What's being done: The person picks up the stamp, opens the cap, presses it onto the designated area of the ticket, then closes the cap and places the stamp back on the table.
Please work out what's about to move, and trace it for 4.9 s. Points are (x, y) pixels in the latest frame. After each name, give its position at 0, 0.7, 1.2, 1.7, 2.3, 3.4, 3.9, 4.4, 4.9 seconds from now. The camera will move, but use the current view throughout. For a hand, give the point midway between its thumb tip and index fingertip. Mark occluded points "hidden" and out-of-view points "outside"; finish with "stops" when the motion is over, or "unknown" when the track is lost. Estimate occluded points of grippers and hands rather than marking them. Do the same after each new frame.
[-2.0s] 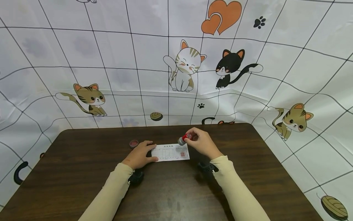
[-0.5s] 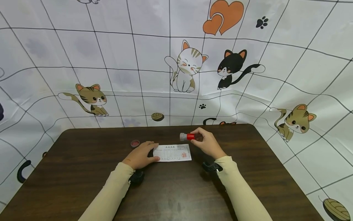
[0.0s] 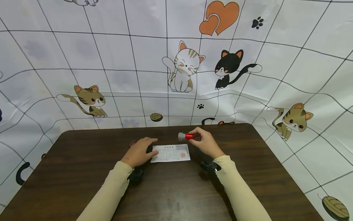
round gray stamp cap: (133, 143) (133, 143) (133, 143) (133, 143) (133, 143) (134, 144) (135, 140) (137, 137) (141, 136)
left hand: (156, 146) (152, 141) (144, 137) (140, 136) (136, 141) (133, 146) (135, 140) (136, 138) (140, 137)

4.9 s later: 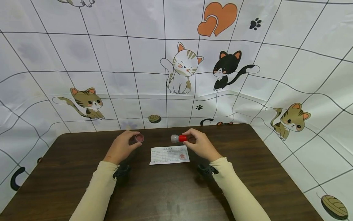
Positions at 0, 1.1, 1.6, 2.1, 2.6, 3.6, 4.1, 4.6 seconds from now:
red stamp with gray base: (179, 139) (178, 138) (177, 139) (175, 140) stops
round gray stamp cap: (140, 138) (153, 140) (160, 140) (162, 141) (162, 142) (163, 143) stops
left hand: (138, 139) (153, 140) (159, 140) (161, 142) (162, 142) (164, 144) stops
right hand: (181, 139) (180, 139) (179, 140) (177, 141) (175, 142) stops

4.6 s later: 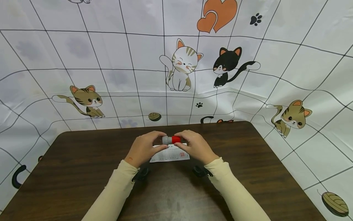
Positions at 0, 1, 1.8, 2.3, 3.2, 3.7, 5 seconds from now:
red stamp with gray base: (174, 140) (174, 141) (174, 141) (174, 141) (175, 140) (175, 140) (182, 137)
round gray stamp cap: (165, 140) (166, 141) (166, 141) (166, 141) (166, 140) (166, 140) (174, 137)
left hand: (165, 141) (166, 141) (166, 141) (165, 142) (166, 141) (166, 141) (156, 144)
right hand: (173, 140) (172, 142) (172, 142) (172, 142) (173, 141) (173, 141) (181, 137)

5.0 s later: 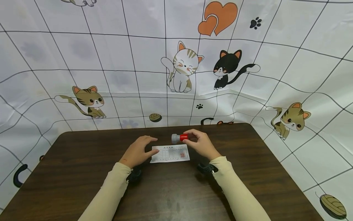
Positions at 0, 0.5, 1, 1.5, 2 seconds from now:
red stamp with gray base: (182, 138) (185, 137) (188, 135) (196, 131) hidden
round gray stamp cap: (174, 138) (178, 138) (182, 136) (191, 133) hidden
left hand: (156, 145) (155, 149) (155, 150) (154, 152) unknown
right hand: (182, 138) (184, 137) (188, 134) (195, 129) unknown

